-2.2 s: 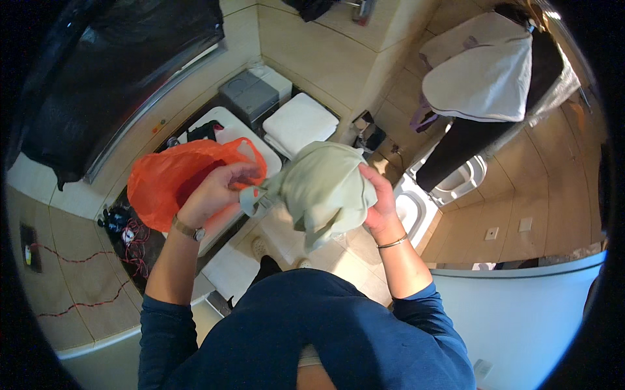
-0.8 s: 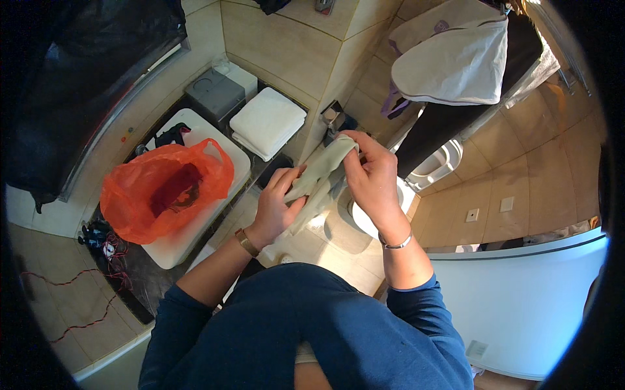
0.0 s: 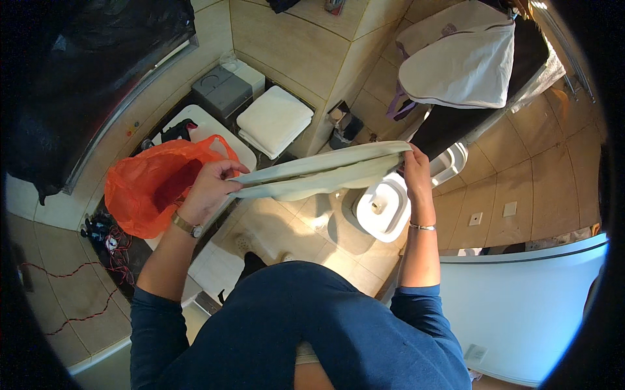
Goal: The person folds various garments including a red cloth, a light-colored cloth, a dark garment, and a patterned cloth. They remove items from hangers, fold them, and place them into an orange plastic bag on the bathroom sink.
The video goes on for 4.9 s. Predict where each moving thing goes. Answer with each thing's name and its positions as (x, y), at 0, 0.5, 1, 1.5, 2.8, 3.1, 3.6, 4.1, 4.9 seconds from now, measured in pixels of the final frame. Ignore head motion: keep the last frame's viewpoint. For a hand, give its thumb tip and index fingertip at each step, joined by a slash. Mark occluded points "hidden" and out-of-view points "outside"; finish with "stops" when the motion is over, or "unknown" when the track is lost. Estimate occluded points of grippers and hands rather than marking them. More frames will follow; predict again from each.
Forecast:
light green cloth: (322, 174) (307, 191) (320, 192) (318, 193) (243, 189) (185, 185) (158, 183) (187, 202) (177, 192)
orange plastic bag: (161, 185) (161, 185) (161, 185) (161, 185) (161, 185) (161, 185) (136, 180) (146, 177) (165, 160)
left hand: (244, 186)/(248, 174) (231, 157)/(241, 158) (236, 190)/(250, 175) (244, 173)/(262, 173) (209, 198)/(221, 186) (168, 214)/(174, 200) (178, 238)/(179, 232) (171, 232)/(173, 220) (181, 136)/(186, 134)
right hand: (406, 149)/(396, 146) (385, 168)/(375, 169) (388, 173)/(383, 167) (373, 160)/(364, 162) (257, 208)/(255, 192) (201, 181)/(197, 174) (159, 181)/(160, 180) (202, 182)/(202, 176) (190, 182)/(188, 178)

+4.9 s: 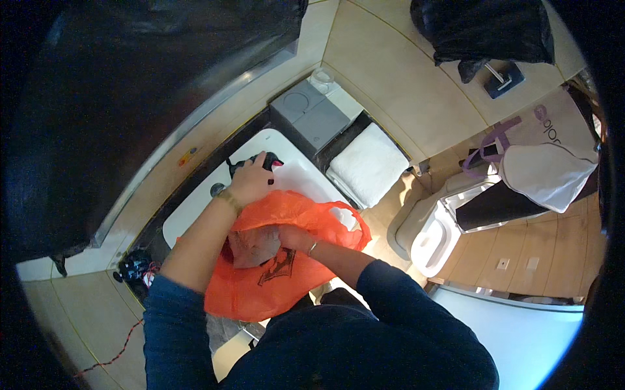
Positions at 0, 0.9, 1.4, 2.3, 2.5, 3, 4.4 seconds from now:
light green cloth: (254, 246) (272, 250) hidden hidden hidden hidden hidden
small black and pink garment: (260, 164) (309, 194) (374, 249) (513, 236) (515, 223) (522, 224) hidden
dark brown trousers: (493, 207) (493, 207) (493, 207) (556, 153) (554, 143) (552, 143) (491, 165)
left hand: (270, 186)/(272, 180) (328, 193)/(329, 177) (399, 259)/(409, 238) (534, 229)/(535, 225) (534, 215)/(535, 212) (540, 217)/(539, 215) (549, 228)/(550, 197)
right hand: (273, 237)/(266, 228) (290, 247)/(276, 239) (457, 240)/(455, 227) unknown

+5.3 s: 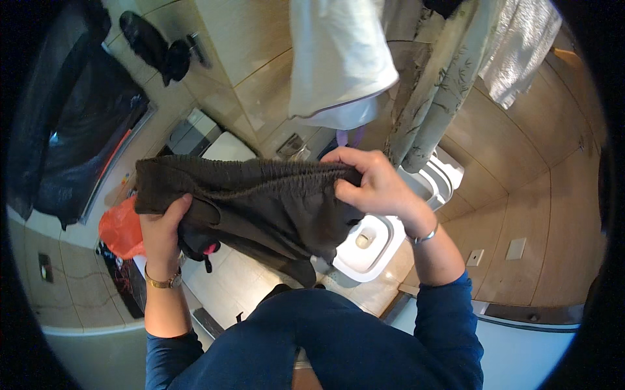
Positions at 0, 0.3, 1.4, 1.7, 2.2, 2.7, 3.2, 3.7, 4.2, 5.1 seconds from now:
small black and pink garment: (198, 245) (187, 293) (207, 360) (191, 361) (215, 336) (232, 335) (189, 346) (186, 362) (189, 353) (145, 374)
dark brown trousers: (264, 207) (235, 243) (204, 325) (186, 319) (184, 323) (231, 306) (210, 318) (206, 301) (224, 325) (165, 342)
left hand: (185, 199)/(180, 180) (176, 253)/(172, 240) (177, 326)/(186, 324) (212, 349)/(185, 323) (200, 315)/(203, 308) (213, 310)/(225, 313) (189, 341)/(181, 331) (178, 343)/(181, 342) (180, 336)/(180, 334) (125, 346)/(129, 350)
right hand: (338, 186)/(326, 170) (300, 240)/(283, 210) (178, 316)/(186, 320) (175, 335)/(182, 324) (173, 347)/(170, 329) (189, 359)/(185, 335) (199, 323)/(192, 297) (229, 304)/(229, 290) (238, 294)/(248, 281) (185, 343)/(199, 329)

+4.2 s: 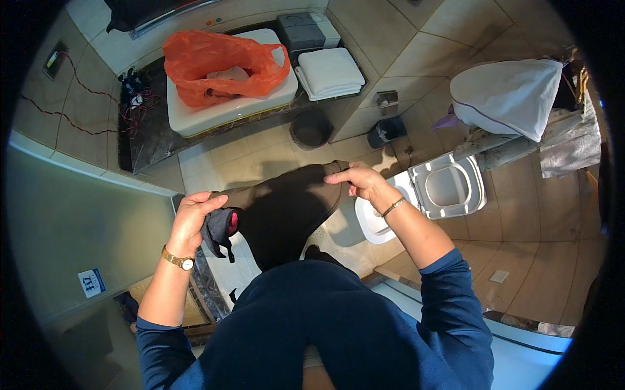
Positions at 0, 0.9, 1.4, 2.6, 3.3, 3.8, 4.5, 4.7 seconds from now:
small black and pink garment: (221, 229) (176, 239) (194, 209) (229, 266) (218, 254) (230, 222) outside (220, 55)
dark brown trousers: (281, 210) (269, 185) (284, 229) (284, 236) (269, 210) (284, 205) outside (270, 20)
left hand: (223, 200)/(223, 199) (170, 169)/(170, 181) (199, 176)/(209, 185) (235, 227)/(243, 231) (222, 220)/(229, 230) (240, 188)/(237, 180) outside (228, 36)/(232, 25)
right hand: (327, 180)/(334, 174) (394, 178)/(388, 174) (292, 228)/(294, 198) (313, 223)/(311, 210) (306, 208)/(303, 202) (319, 219)/(315, 205) outside (307, 31)/(300, 25)

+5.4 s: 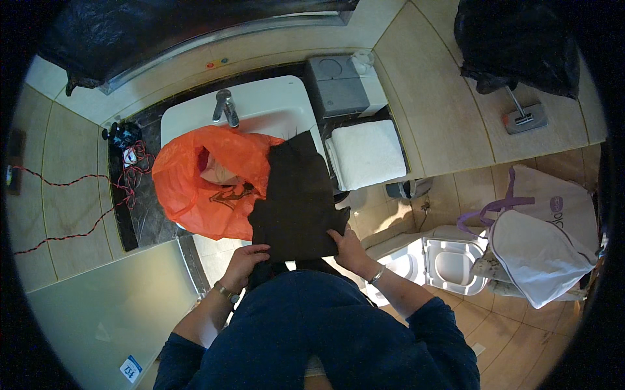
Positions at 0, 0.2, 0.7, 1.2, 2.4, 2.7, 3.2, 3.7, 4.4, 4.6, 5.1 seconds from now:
orange plastic bag: (210, 182) (210, 182) (210, 182) (242, 170) (215, 179) (215, 179) (210, 174) (200, 156) (212, 158) (219, 156) (237, 158)
small black and pink garment: (262, 274) (261, 270) (256, 202) (283, 211) (315, 259) (170, 247) (177, 233) (153, 207) (159, 218) (162, 216) (159, 210)
dark brown trousers: (296, 205) (296, 205) (301, 166) (302, 163) (335, 197) (289, 198) (252, 154) (205, 147) (234, 160) (243, 159) (239, 156)
left hand: (267, 255)/(270, 248) (265, 251)/(269, 242) (263, 178)/(253, 162) (283, 187)/(281, 185) (317, 221)/(320, 213) (210, 228)/(190, 201) (178, 197)/(181, 197) (136, 170)/(140, 159) (152, 173)/(165, 175) (152, 171)/(166, 159) (149, 169)/(146, 148)
right hand: (334, 252)/(329, 230) (337, 242)/(332, 232) (325, 159)/(331, 146) (313, 184)/(336, 174) (347, 208)/(335, 197) (297, 213)/(284, 206) (272, 164)/(272, 153) (239, 163)/(239, 149) (268, 158)/(278, 148) (243, 198)/(249, 185) (321, 157)/(339, 124)

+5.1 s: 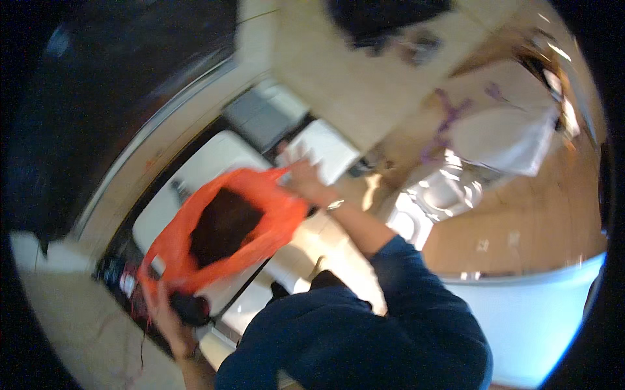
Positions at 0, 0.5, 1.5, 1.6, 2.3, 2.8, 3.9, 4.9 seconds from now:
orange plastic bag: (225, 229) (483, 242) stops
small black and pink garment: (190, 308) (311, 283) (484, 197) (485, 197) (508, 208) (523, 211) (487, 225) (478, 232)
olive patterned sleeveless dress: (484, 180) (484, 180) (512, 139) (512, 140) (480, 200) (456, 265) (424, 261) (423, 259)
wooden hanger: hidden hidden (569, 98) (569, 99) (572, 166) (550, 224) (502, 254) (496, 255)
left hand: (161, 280)/(146, 264) (250, 286)/(227, 266) (488, 189)/(491, 184) (489, 187)/(492, 183) (511, 197)/(513, 191) (525, 207)/(535, 182) (496, 211)/(491, 210) (487, 216)/(488, 218)
right hand: (285, 188)/(283, 153) (381, 179)/(376, 166) (565, 113)/(563, 116) (565, 112)/(564, 115) (563, 205)/(562, 200) (546, 277)/(545, 269) (502, 277)/(500, 269) (497, 281)/(497, 277)

